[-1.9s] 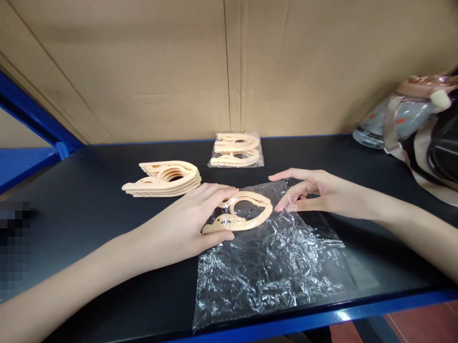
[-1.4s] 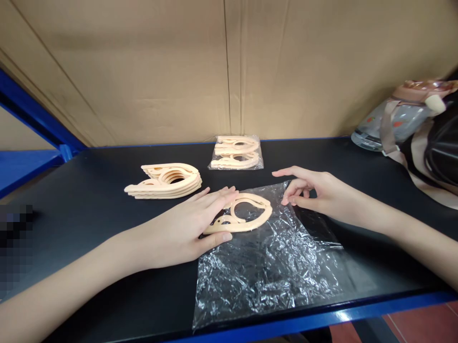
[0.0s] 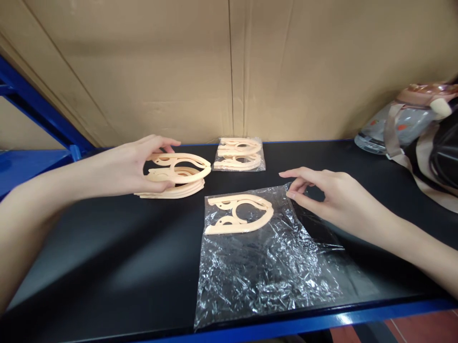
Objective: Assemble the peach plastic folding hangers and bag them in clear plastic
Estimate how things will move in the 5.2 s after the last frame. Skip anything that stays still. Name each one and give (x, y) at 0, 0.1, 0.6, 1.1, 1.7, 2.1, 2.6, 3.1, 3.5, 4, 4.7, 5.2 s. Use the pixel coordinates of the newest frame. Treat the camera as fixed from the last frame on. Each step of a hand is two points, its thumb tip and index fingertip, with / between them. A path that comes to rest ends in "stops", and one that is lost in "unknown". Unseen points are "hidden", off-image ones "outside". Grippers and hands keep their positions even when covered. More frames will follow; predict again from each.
peach folding hanger: (177, 168) (187, 173) (263, 238) (265, 240) (344, 215) (316, 243) (303, 248) (281, 259) (262, 268) (262, 268) (264, 264) (256, 266)
left hand: (175, 177)/(178, 148) (183, 183)/(187, 155) (251, 264)/(264, 216) (258, 262)/(263, 221) (234, 224)/(252, 201) stops
right hand: (291, 193)/(280, 179) (289, 194)/(279, 179) (270, 277)/(253, 211) (274, 258)/(252, 208) (346, 220)/(315, 179) (326, 255)/(285, 210) (332, 254)/(291, 201) unknown

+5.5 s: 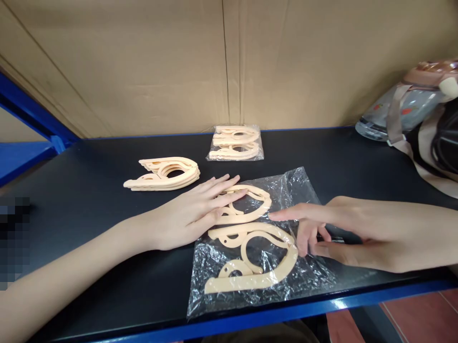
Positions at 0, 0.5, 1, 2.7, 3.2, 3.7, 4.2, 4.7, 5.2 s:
peach folding hanger: (253, 256) (249, 257) (241, 260) (239, 254) stops
peach folding hanger: (164, 171) (164, 171) (164, 171) (164, 171) (166, 171) (175, 158) (252, 202) (268, 214) (289, 208)
right hand: (321, 251)/(269, 214) (321, 252)/(267, 213) (325, 261)/(265, 220) unknown

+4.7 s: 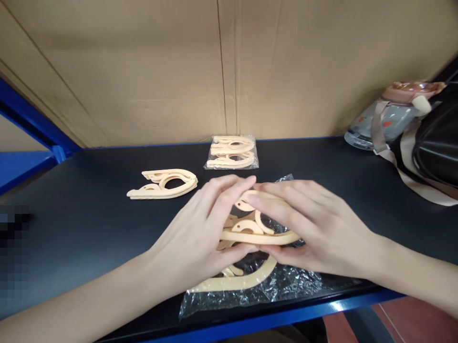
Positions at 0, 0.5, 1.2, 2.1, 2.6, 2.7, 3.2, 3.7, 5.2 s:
clear plastic bag: (252, 259) (252, 259) (255, 248) (257, 246) (262, 249) stops
peach folding hanger: (259, 220) (280, 214) (300, 208) (282, 210) (243, 210) (242, 210) (239, 211) stops
left hand: (252, 235)/(253, 181) (209, 196)/(201, 196) (201, 204)/(207, 195) (196, 202)/(200, 198) (199, 199)/(201, 207) (198, 199)/(202, 205) (208, 195)/(212, 200) (208, 200)/(215, 199) (219, 228)/(224, 187)

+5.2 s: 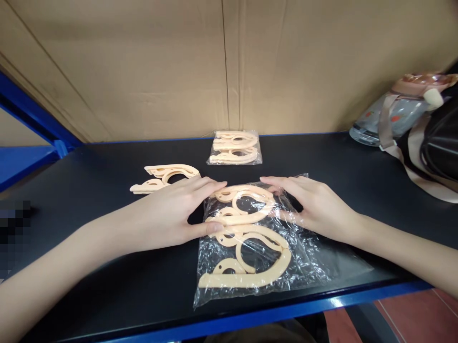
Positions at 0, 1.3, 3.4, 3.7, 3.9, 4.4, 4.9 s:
clear plastic bag: (266, 242) (265, 242) (266, 237) (266, 235) (266, 236) (263, 233) (263, 233)
peach folding hanger: (167, 177) (186, 160) hidden (278, 246) (261, 247) (249, 248) (246, 248)
left hand: (224, 223)/(227, 182) (190, 173)/(185, 144) (184, 274)/(178, 277) (199, 268)/(192, 271) (195, 265)/(185, 265) (197, 238)/(185, 249) (203, 230)/(187, 236)
right hand: (273, 211)/(262, 181) (295, 184)/(281, 168) unknown

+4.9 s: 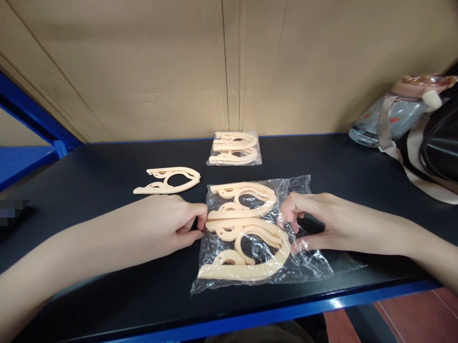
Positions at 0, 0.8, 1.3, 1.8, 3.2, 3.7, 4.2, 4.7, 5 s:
clear plastic bag: (263, 233) (261, 236) (261, 236) (261, 236) (260, 236) (261, 237) (261, 243) stops
peach folding hanger: (169, 180) (169, 180) (169, 177) (201, 161) (314, 200) (326, 203) (283, 169) (258, 196) (253, 204)
left hand: (203, 230)/(187, 236) (183, 189)/(180, 172) (166, 179)/(169, 160) (194, 176)/(196, 135) (250, 239)/(256, 195) (247, 236)/(255, 196) (247, 226)/(253, 197) (239, 199)/(254, 190) (252, 212)/(252, 202)
right hand: (292, 250)/(291, 230) (299, 205)/(288, 196) (300, 197)/(291, 186) (294, 202)/(285, 183) (308, 175)/(299, 171) (326, 182)/(322, 187) (313, 169)/(309, 172) (291, 212)/(283, 212) (285, 220)/(263, 201)

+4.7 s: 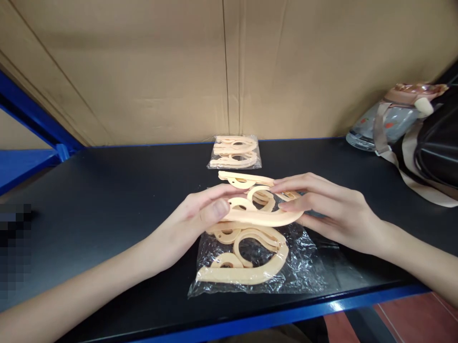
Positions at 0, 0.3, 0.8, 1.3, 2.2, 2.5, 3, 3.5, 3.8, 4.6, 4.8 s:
peach folding hanger: (259, 199) (253, 207) (252, 210) (251, 211) (339, 204) (319, 217) (296, 224) (272, 220) (262, 219) (245, 218) (242, 214)
left hand: (241, 202)/(254, 193) (252, 214)/(253, 204) (253, 218)/(253, 205) (257, 217)/(246, 208) (250, 253)/(256, 201) (252, 273)/(253, 200) (248, 282)/(254, 196) (247, 243)/(254, 198) (246, 241)/(255, 198) (242, 228)/(254, 198) (244, 230)/(256, 200)
right hand: (291, 215)/(283, 215) (284, 223)/(264, 204) (269, 237)/(255, 203) (272, 230)/(253, 204) (354, 215)/(322, 159) (344, 228)/(303, 185) (313, 244)/(281, 196) (297, 237)/(275, 182) (289, 237)/(269, 183) (274, 229)/(259, 185) (273, 227)/(259, 186)

